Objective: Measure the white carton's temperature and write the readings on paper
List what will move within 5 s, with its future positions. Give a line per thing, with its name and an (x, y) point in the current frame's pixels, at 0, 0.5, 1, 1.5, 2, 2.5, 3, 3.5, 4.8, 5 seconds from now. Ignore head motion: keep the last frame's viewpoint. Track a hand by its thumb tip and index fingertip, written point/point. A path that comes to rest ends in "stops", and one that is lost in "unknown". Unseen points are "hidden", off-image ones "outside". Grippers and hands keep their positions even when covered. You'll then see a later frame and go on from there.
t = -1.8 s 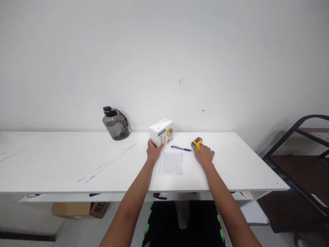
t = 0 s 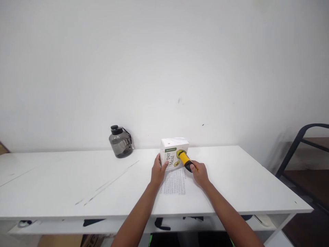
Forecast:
white carton with avocado print: (174, 154) (173, 154) (174, 154) (174, 154) (174, 154) (172, 154) (161, 151) stops
yellow infrared thermometer: (186, 161) (185, 161) (184, 161) (185, 161) (185, 161) (185, 159) (195, 159) stops
left hand: (166, 161)/(159, 153) (164, 160)/(159, 153) (164, 160)/(159, 153) (165, 160)/(159, 153) (165, 160)/(159, 154) (163, 158)/(157, 154) (157, 156)/(149, 154) (164, 158)/(151, 154) (165, 159)/(153, 157) (165, 160)/(153, 156)
right hand: (190, 163)/(187, 165) (190, 163)/(186, 165) (190, 163)/(186, 166) (190, 164)/(186, 165) (189, 163)/(186, 166) (189, 163)/(186, 164) (204, 156)/(194, 162) stops

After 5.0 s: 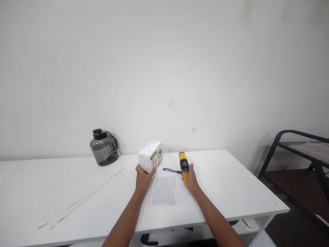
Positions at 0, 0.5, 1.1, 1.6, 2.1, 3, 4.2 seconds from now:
yellow infrared thermometer: (184, 167) (185, 167) (180, 167) (186, 169) (187, 164) (200, 170) (200, 170)
blue pen: (173, 171) (173, 171) (173, 171) (173, 171) (173, 171) (173, 171) (184, 179)
left hand: (155, 167)/(142, 164) (155, 167)/(143, 164) (154, 167)/(143, 164) (154, 167)/(143, 164) (155, 168)/(144, 164) (158, 174)/(142, 162) (157, 174)/(142, 162)
right hand: (192, 163)/(183, 169) (192, 163)/(183, 169) (188, 163)/(181, 162) (190, 160)/(185, 173) (193, 160)/(190, 169) (183, 169)/(183, 168) (176, 177)/(178, 185)

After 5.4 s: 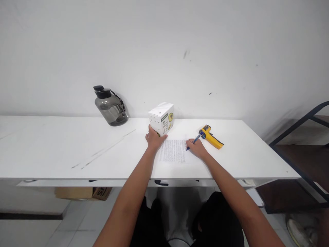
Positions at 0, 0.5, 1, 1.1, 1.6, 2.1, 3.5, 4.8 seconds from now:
yellow infrared thermometer: (210, 136) (210, 136) (210, 136) (210, 136) (210, 136) (210, 136) (207, 133) (205, 129)
blue pen: (193, 143) (194, 141) (194, 141) (194, 141) (195, 140) (195, 141) (179, 144) (179, 144)
right hand: (187, 142)/(188, 148) (188, 140)/(188, 146) (187, 140)/(188, 147) (187, 140)/(189, 147) (188, 140)/(189, 146) (187, 140)/(189, 147) (200, 135)/(205, 131) (202, 132)/(208, 131)

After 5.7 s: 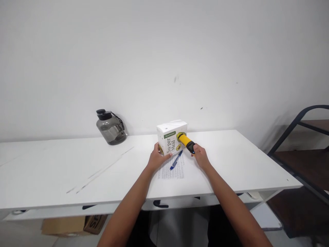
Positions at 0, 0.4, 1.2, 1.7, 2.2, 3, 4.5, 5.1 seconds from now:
white carton with avocado print: (172, 137) (172, 137) (167, 136) (167, 136) (168, 137) (167, 136) stops
yellow infrared thermometer: (186, 141) (187, 141) (197, 142) (193, 142) (191, 140) stops
left hand: (171, 154)/(162, 143) (171, 154)/(162, 142) (168, 151)/(159, 143) (168, 151)/(159, 143) (169, 151)/(159, 143) (168, 151)/(158, 143) stops
right hand: (194, 144)/(191, 151) (195, 143)/(191, 151) (203, 139)/(194, 144) (195, 142)/(192, 143) (194, 144)/(190, 144) (192, 146)/(190, 140) (188, 145)/(189, 142) (190, 143)/(190, 144)

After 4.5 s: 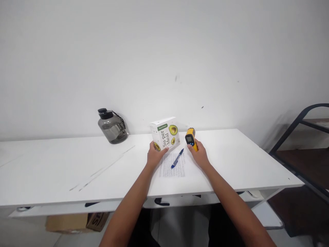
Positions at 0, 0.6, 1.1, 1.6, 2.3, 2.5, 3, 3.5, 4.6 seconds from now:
yellow infrared thermometer: (191, 139) (193, 138) (196, 137) (195, 143) (198, 146) stops
blue pen: (177, 158) (177, 158) (177, 158) (177, 158) (177, 152) (189, 146) (192, 154) stops
right hand: (188, 144)/(190, 141) (191, 141)/(190, 143) (191, 143)/(196, 137) (195, 148)/(198, 143) (184, 151)/(181, 152) (186, 149)/(190, 150) (183, 150)/(184, 159) (183, 155)/(186, 162) (183, 155)/(187, 161)

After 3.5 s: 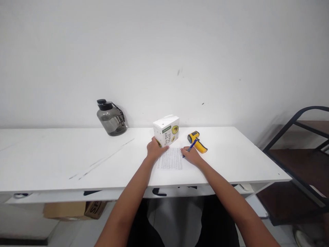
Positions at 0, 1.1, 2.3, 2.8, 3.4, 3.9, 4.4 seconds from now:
yellow infrared thermometer: (196, 141) (196, 141) (196, 141) (196, 141) (194, 138) (192, 137) (186, 137)
blue pen: (190, 148) (190, 148) (193, 148) (179, 156) stops
left hand: (168, 146)/(158, 139) (168, 146)/(159, 139) (168, 146)/(154, 133) (168, 145)/(155, 132) (168, 143)/(157, 135) stops
right hand: (181, 149)/(184, 156) (182, 149)/(185, 155) (182, 145)/(184, 151) (184, 148)/(181, 142) (192, 140)/(196, 143) (185, 145)/(187, 139) (184, 147)/(185, 142)

